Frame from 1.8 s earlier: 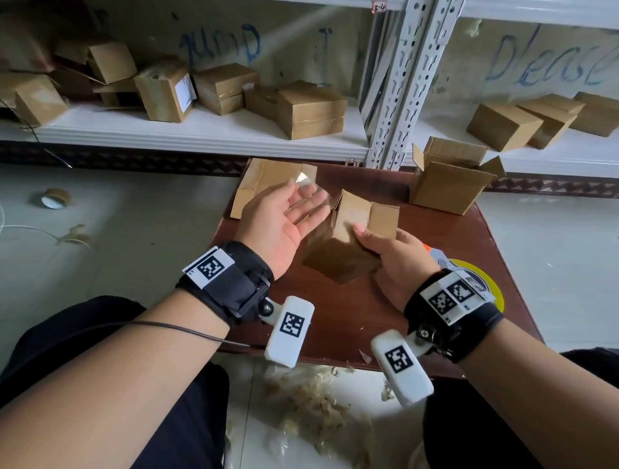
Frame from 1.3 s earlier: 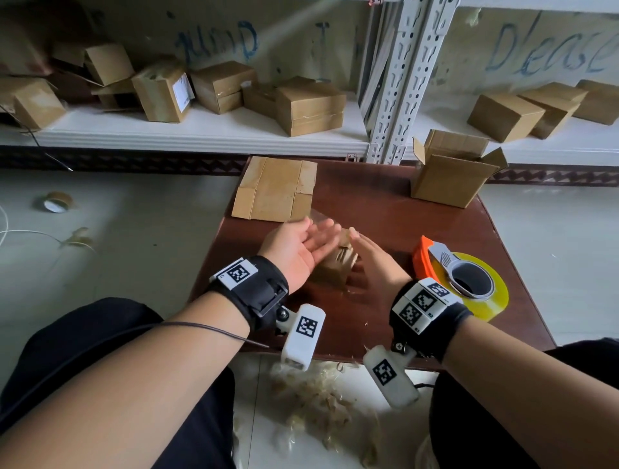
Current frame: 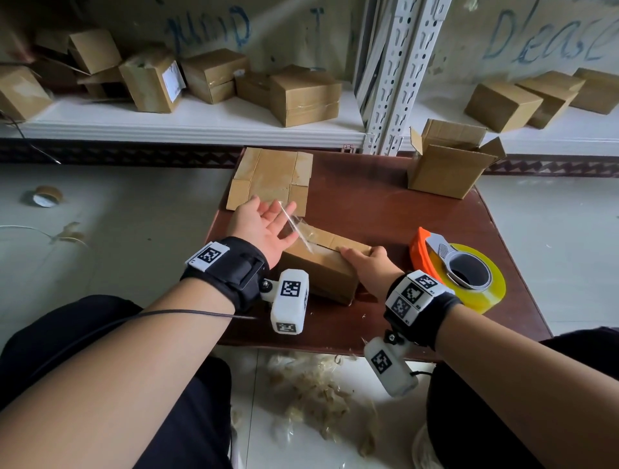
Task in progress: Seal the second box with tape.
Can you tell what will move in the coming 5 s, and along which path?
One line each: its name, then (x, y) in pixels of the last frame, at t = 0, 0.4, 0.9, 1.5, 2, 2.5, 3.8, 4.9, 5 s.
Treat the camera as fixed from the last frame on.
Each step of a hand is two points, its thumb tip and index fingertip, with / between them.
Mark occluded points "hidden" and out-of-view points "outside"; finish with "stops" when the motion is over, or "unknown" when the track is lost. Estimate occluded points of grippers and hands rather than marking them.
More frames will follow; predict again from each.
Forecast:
small brown cardboard box: (324, 261) (325, 264) (328, 270) (322, 273) (324, 274) (341, 277) (347, 267) (353, 267) (355, 268)
strip of clear tape: (295, 227) (297, 233) (329, 249) (324, 252) (342, 246) (358, 243) (344, 226) (360, 230) (362, 231)
left hand: (257, 198)/(271, 201) (220, 189)/(272, 203) (227, 174)/(291, 203) (242, 202)/(285, 216) (285, 241)/(283, 234) (316, 263)/(306, 256) (315, 253)/(301, 249) (311, 255)/(322, 251) (316, 257)/(321, 255)
right hand: (339, 241)/(363, 254) (346, 241)/(368, 244) (345, 252)/(369, 249) (316, 256)/(339, 237) (360, 220)/(353, 232) (386, 203)/(360, 220) (351, 191)/(360, 226) (398, 183)/(366, 213) (401, 181)/(368, 212)

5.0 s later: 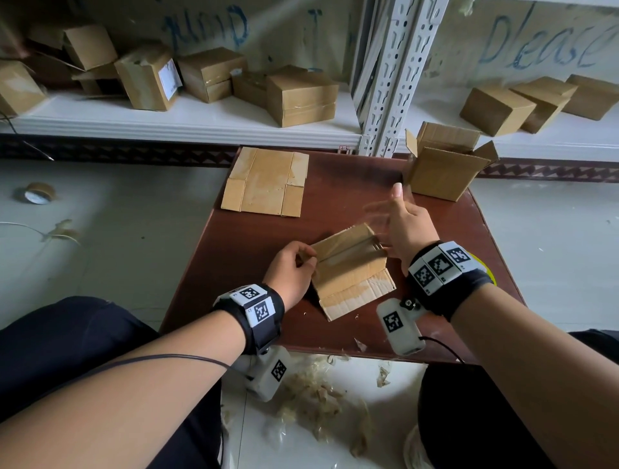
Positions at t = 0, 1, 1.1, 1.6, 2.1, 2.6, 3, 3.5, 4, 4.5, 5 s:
small brown cardboard box: (349, 269) (352, 272) (351, 274) (350, 274) (343, 273) (326, 275) (323, 280) (325, 279) (326, 278) (324, 275) (335, 283)
strip of clear tape: (356, 232) (355, 231) (355, 230) (354, 229) (354, 226) (347, 237) (346, 243) (356, 250) (346, 239) (351, 243) (350, 246)
left hand: (310, 257)/(315, 255) (317, 253)/(313, 262) (318, 253)/(313, 263) (314, 247)/(308, 258) (336, 252)/(305, 240) (323, 298)/(296, 256) (322, 303)/(289, 262) (330, 299)/(292, 236) (336, 294)/(292, 231) (334, 285)/(285, 231) (339, 279)/(312, 258)
right hand: (395, 183)/(362, 213) (394, 182)/(359, 212) (396, 184)/(361, 213) (395, 185)/(361, 212) (382, 187)/(361, 200) (358, 211)/(346, 227) (357, 222)/(349, 222) (376, 230)/(381, 234) (350, 222)/(370, 233) (363, 222)/(377, 232) (372, 211)/(375, 217)

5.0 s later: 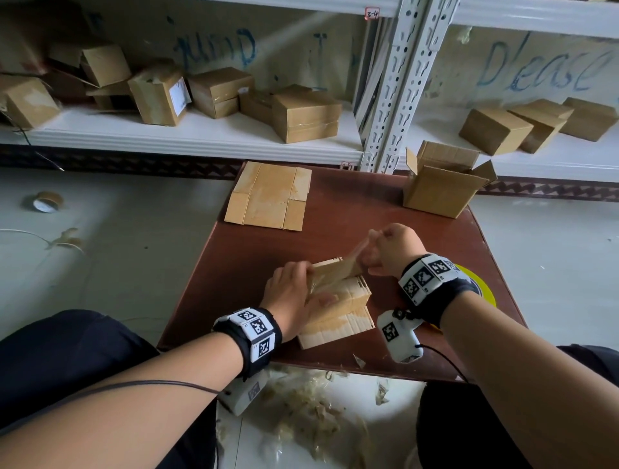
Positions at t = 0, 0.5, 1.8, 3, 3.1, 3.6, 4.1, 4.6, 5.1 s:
strip of clear tape: (350, 261) (357, 268) (336, 246) (357, 260) (356, 259) (339, 256) (330, 251) (354, 252) (354, 279)
left hand: (339, 294)/(313, 272) (343, 306)/(308, 281) (339, 308)/(294, 251) (329, 307)/(295, 258) (320, 314)/(295, 259) (339, 316)/(300, 246) (333, 289)/(297, 254) (341, 299)/(305, 252) (341, 306)/(304, 252)
right hand: (372, 227)/(375, 233) (380, 247)/(376, 257) (350, 217)/(362, 237) (375, 234)/(372, 242) (372, 235)/(367, 244) (350, 235)/(352, 251) (344, 234)/(345, 250) (369, 220)/(372, 242) (381, 257)/(381, 271)

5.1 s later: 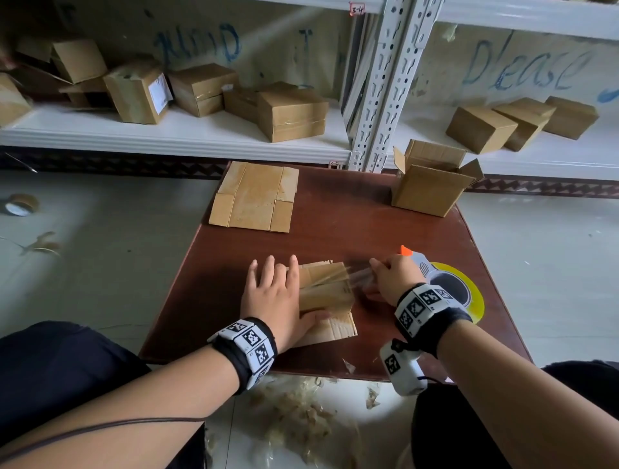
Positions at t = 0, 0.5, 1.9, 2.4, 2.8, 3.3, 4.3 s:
small brown cardboard box: (322, 297) (319, 296) (350, 235) (337, 238) (350, 233) (335, 221) (346, 218)
strip of clear tape: (343, 281) (330, 286) (348, 222) (331, 231) (350, 226) (337, 218) (346, 220)
left hand: (330, 310)/(291, 255) (327, 318)/(292, 266) (364, 258)/(320, 193) (355, 246)/(317, 195) (330, 224)/(328, 178) (303, 206)/(317, 202) (301, 189)/(295, 174)
right hand: (370, 259)/(370, 272) (359, 279)/(359, 280) (375, 215)/(355, 239) (353, 222)/(338, 241) (368, 210)/(344, 232) (384, 194)/(351, 201) (410, 177)/(368, 197)

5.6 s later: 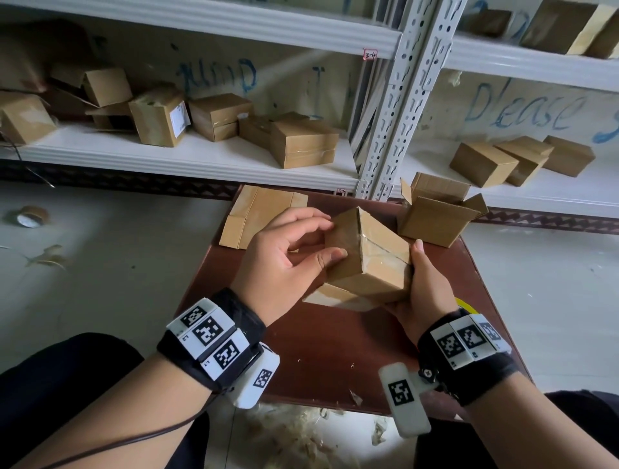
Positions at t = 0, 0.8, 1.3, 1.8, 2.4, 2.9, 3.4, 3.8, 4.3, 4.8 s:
small brown cardboard box: (366, 257) (360, 268) (366, 257) (368, 262) (362, 258) (366, 257) (364, 260) (364, 251) (369, 258) (366, 259)
strip of clear tape: (375, 251) (359, 261) (372, 255) (373, 256) (367, 251) (366, 253) (364, 260) (368, 248) (369, 258) (366, 256)
left hand: (338, 248)/(333, 230) (315, 243)/(312, 249) (322, 237)/(326, 221) (326, 238)/(329, 238) (320, 231)/(321, 225) (324, 231)/(326, 226) (316, 231)/(323, 237) (322, 228)/(321, 219) (319, 233)/(323, 230) (316, 232)/(320, 225)
right hand: (413, 240)/(390, 252) (406, 238)/(385, 255) (415, 235)/(392, 249) (418, 243)/(397, 257) (415, 238)/(389, 250) (423, 241)/(398, 255) (420, 242)/(397, 257) (424, 239)/(396, 250) (436, 244)/(400, 247) (433, 247)/(396, 248)

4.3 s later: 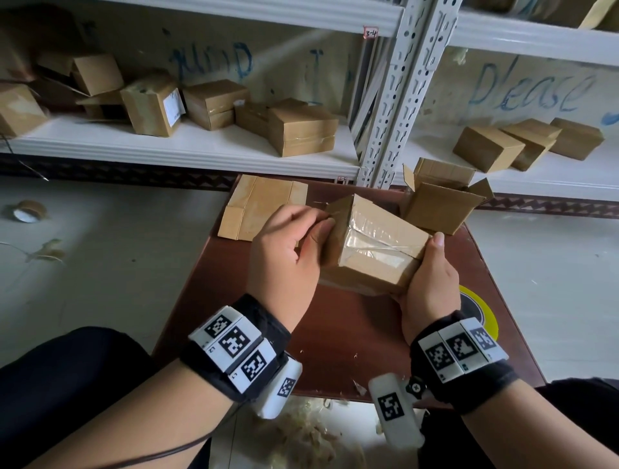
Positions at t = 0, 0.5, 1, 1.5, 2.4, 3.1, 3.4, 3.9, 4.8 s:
small brown cardboard box: (372, 246) (369, 247) (374, 248) (370, 247) (368, 257) (366, 250) (372, 249) (371, 247) (360, 257)
strip of clear tape: (371, 246) (369, 244) (374, 246) (368, 250) (366, 259) (365, 251) (372, 251) (371, 247) (361, 250)
left hand: (319, 221)/(323, 218) (316, 220)/(320, 213) (320, 226)/(325, 225) (317, 217)/(321, 213) (312, 230)/(318, 228) (315, 221)/(319, 232) (318, 220)/(322, 231) (313, 221)/(316, 228) (320, 225)/(325, 224)
right hand: (441, 230)/(405, 235) (439, 234)/(400, 236) (448, 236)/(401, 243) (448, 231)/(414, 239) (443, 240)/(413, 250) (439, 230)/(402, 247) (445, 226)/(410, 239) (444, 229)/(408, 247) (422, 229)/(388, 249)

